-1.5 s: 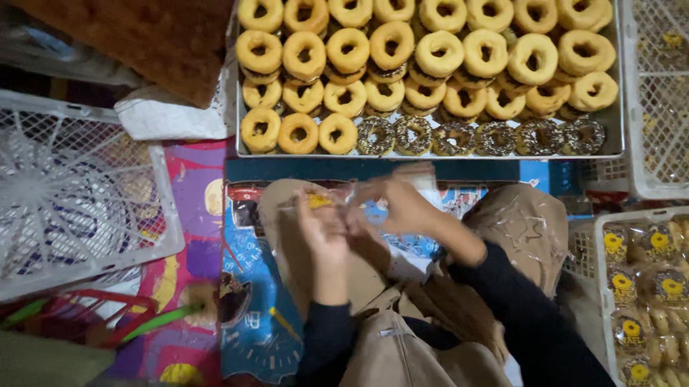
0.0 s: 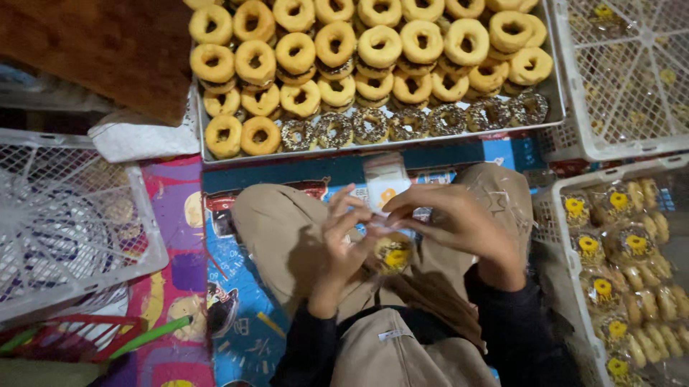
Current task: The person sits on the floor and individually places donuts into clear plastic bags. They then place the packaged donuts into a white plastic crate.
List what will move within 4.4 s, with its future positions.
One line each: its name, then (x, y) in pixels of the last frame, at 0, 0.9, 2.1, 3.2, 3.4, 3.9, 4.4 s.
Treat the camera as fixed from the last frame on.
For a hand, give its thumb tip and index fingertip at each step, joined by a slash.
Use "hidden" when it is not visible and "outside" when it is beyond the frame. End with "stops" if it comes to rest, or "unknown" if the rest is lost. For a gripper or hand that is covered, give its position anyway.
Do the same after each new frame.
chocolate sprinkle donut: (393, 255) (342, 236) (339, 175) stops
chocolate sprinkle donut: (261, 138) (261, 138) (261, 138) (327, 197) (321, 192) (359, 198) (378, 209)
clear plastic bag with yellow logo: (393, 249) (342, 226) (339, 175) stops
clear plastic bag with yellow logo: (386, 188) (386, 188) (385, 173) (288, 186) (310, 187) (357, 197) (378, 212)
left hand: (373, 226)/(375, 219) (323, 194)/(323, 199) (405, 208)/(399, 184) (269, 192)/(274, 174) (287, 188)/(288, 157) (300, 196)/(295, 183) (380, 233)/(374, 229)
right hand: (403, 235)/(389, 218) (359, 212)/(358, 193) (389, 201)/(378, 169) (335, 213)/(354, 162) (332, 201)/(347, 139) (357, 219)/(344, 169) (401, 249)/(391, 239)

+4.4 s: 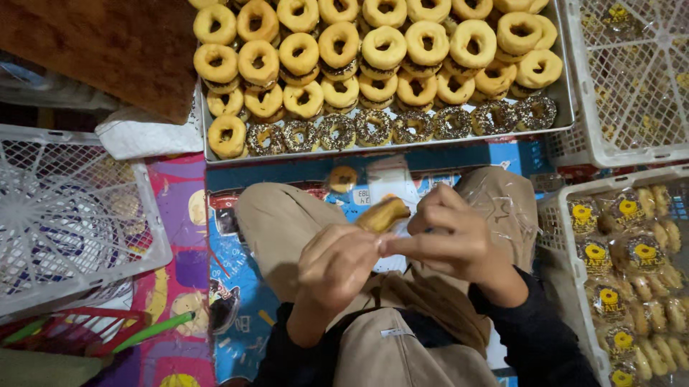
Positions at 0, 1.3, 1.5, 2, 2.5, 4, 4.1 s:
chocolate sprinkle donut: (382, 215) (315, 195) (319, 227) (354, 171) (349, 178) stops
chocolate sprinkle donut: (227, 137) (227, 137) (227, 137) (227, 137) (227, 137) (324, 206) (318, 198)
clear plastic bag with yellow logo: (382, 219) (315, 196) (319, 231) (354, 173) (349, 179) stops
clear plastic bag with yellow logo: (390, 183) (390, 183) (390, 183) (390, 183) (319, 174) (293, 203) (300, 203)
left hand: (384, 241)/(378, 237) (296, 195)/(291, 204) (299, 217)/(293, 229) (357, 181)/(344, 175) (312, 209)/(322, 183) (305, 204)/(298, 167) (301, 201)/(295, 161)
right hand: (405, 257)/(395, 247) (335, 197)/(332, 205) (332, 231)/(336, 246) (394, 192)/(394, 190) (345, 240)/(335, 192) (343, 229)/(336, 179) (350, 242)/(336, 189)

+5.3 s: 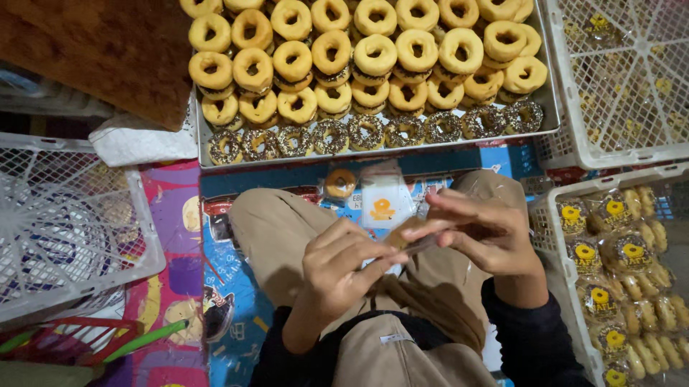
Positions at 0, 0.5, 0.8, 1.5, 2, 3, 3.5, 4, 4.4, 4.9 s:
chocolate sprinkle donut: (404, 234) (391, 235) (344, 250) (332, 197) (347, 178) (343, 174) stops
chocolate sprinkle donut: (505, 41) (505, 41) (505, 41) (505, 41) (505, 41) (492, 35) (343, 185) (406, 264) (390, 214) (337, 233)
clear plastic bag with yellow logo: (407, 239) (395, 237) (343, 245) (331, 198) (347, 178) stops
clear plastic bag with yellow logo: (382, 201) (382, 201) (382, 201) (382, 191) (380, 172) (322, 163) (338, 176) (402, 257) (394, 210) (334, 221)
left hand: (404, 259)/(389, 248) (383, 259)/(392, 247) (321, 197)/(322, 199) (314, 199)/(309, 201) (376, 191)/(368, 180) (294, 174)/(311, 167) (323, 183)/(319, 158) (381, 230)/(380, 220) (380, 240)/(378, 225) (317, 184)/(316, 188)
right hand: (440, 238)/(429, 195) (409, 273)/(416, 266) (425, 223)/(423, 192) (372, 201)/(379, 197) (393, 207)/(392, 203) (479, 52)/(509, 26) (369, 216)/(365, 172) (407, 228)/(396, 216) (397, 251)/(395, 236) (359, 213)/(356, 194)

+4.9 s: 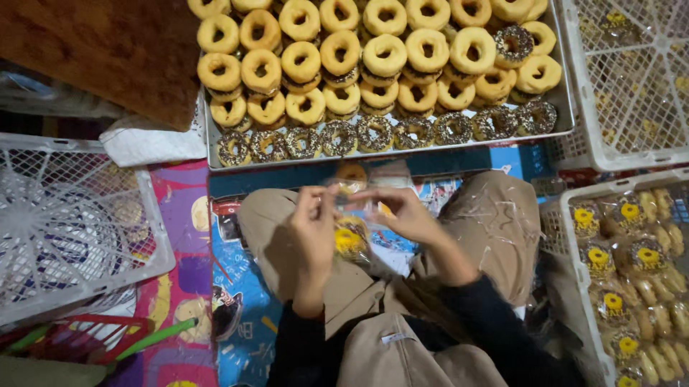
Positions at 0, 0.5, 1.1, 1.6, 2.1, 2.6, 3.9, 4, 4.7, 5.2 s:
chocolate sprinkle donut: (360, 183) (360, 183) (360, 183) (360, 183) (360, 183) (358, 190) outside outside hidden hidden
chocolate sprinkle donut: (350, 175) (350, 175) (395, 202) (634, 252) hidden hidden hidden hidden hidden hidden
chocolate sprinkle donut: (349, 239) (338, 234) (436, 216) (639, 270) outside hidden hidden hidden hidden hidden
clear plastic bag with yellow logo: (360, 183) (360, 183) (360, 183) (360, 183) (360, 183) (358, 190) outside outside hidden hidden
clear plastic bag with yellow logo: (350, 176) (350, 176) (395, 202) (633, 252) hidden hidden hidden hidden hidden hidden
clear plastic bag with yellow logo: (349, 230) (338, 238) (436, 216) (640, 270) outside hidden hidden hidden hidden hidden
left hand: (330, 190)/(329, 193) (319, 227)/(315, 231) (395, 197)/(396, 181) (551, 280)/(556, 242) (455, 264)/(445, 225) (357, 283)/(340, 254) (411, 221)/(403, 195) (385, 218)/(376, 196) (375, 218)/(361, 203) (387, 215)/(378, 203)
right hand: (371, 219)/(368, 199) (353, 248)/(355, 231) (439, 224)/(446, 184) (608, 281)/(669, 254) (688, 294)/outside (352, 216)/(358, 188) outside outside (537, 271)/(534, 250) (395, 194)/(396, 192)

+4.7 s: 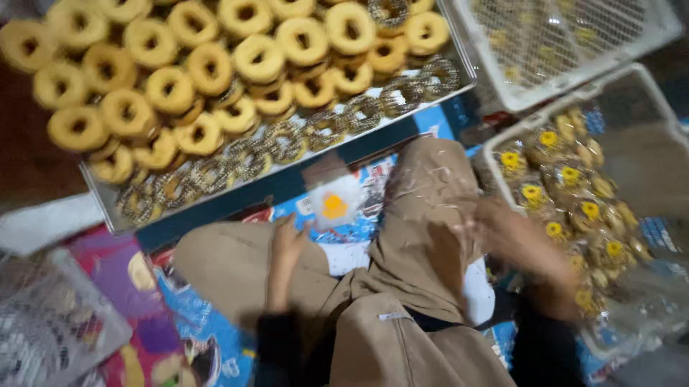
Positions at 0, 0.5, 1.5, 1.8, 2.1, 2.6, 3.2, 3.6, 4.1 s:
chocolate sprinkle donut: (349, 28) (349, 28) (344, 32) (339, 210) (280, 235) (342, 305) (314, 290) (276, 276) (262, 231)
clear plastic bag with yellow logo: (333, 199) (328, 201) (240, 225) (267, 213) (273, 234) (337, 303) (315, 294) (272, 271) (261, 234)
clear plastic bag with yellow logo: hidden hidden (308, 219) (308, 219) (308, 219) (308, 219) (308, 219) (308, 219) (331, 208)
left hand: (313, 221)/(295, 211) (325, 213)/(313, 204) (211, 228)/(222, 214) (232, 215)/(240, 199) (246, 248)/(237, 202) (305, 267)/(318, 262) (305, 320)/(302, 319) (243, 251)/(241, 252) (248, 239)/(229, 237)
right hand: (471, 232)/(465, 210) (325, 192)/(326, 188) (336, 55)/(358, 13) (342, 223)/(345, 170) (310, 260)/(297, 217) (336, 290)/(330, 278) (369, 254)/(369, 247) (287, 251)/(286, 235) (320, 210)/(325, 208)

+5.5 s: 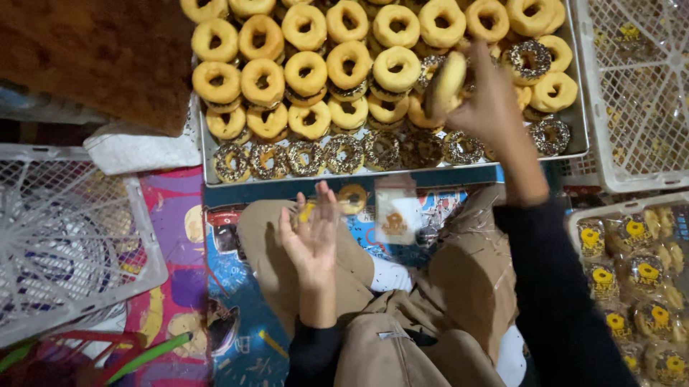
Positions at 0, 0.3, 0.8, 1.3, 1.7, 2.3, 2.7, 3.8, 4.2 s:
chocolate sprinkle donut: (446, 86) (372, 245) (374, 243) (405, 265) (376, 310) (321, 236) (354, 196) (352, 199) hidden
chocolate sprinkle donut: (396, 69) (396, 69) (396, 69) (396, 69) (396, 69) (396, 69) (396, 69) (397, 101) (355, 233)
clear plastic bag with yellow logo: (312, 213) (339, 219) (371, 245) (404, 269) (374, 307) (321, 239) (354, 198) (352, 200) hidden
clear plastic bag with yellow logo: (396, 215) (396, 215) (396, 215) (396, 215) (396, 215) (396, 215) (399, 214) (306, 207) (352, 258)
left hand: (285, 210)/(298, 201) (313, 213)/(324, 199) (337, 243)/(327, 228) (405, 296)/(399, 299) (350, 269)/(354, 264) (307, 237)/(300, 244) (352, 196)/(338, 189) (282, 205)/(295, 192) (323, 221)/(321, 188)
right hand: (428, 104)/(458, 58) (374, 263)/(387, 226) (380, 274)/(375, 265) (418, 309)/(415, 294) (492, 203)/(491, 185) (359, 235)/(360, 237) (395, 213)/(398, 210) (396, 120)/(416, 90) (377, 252)/(377, 211)

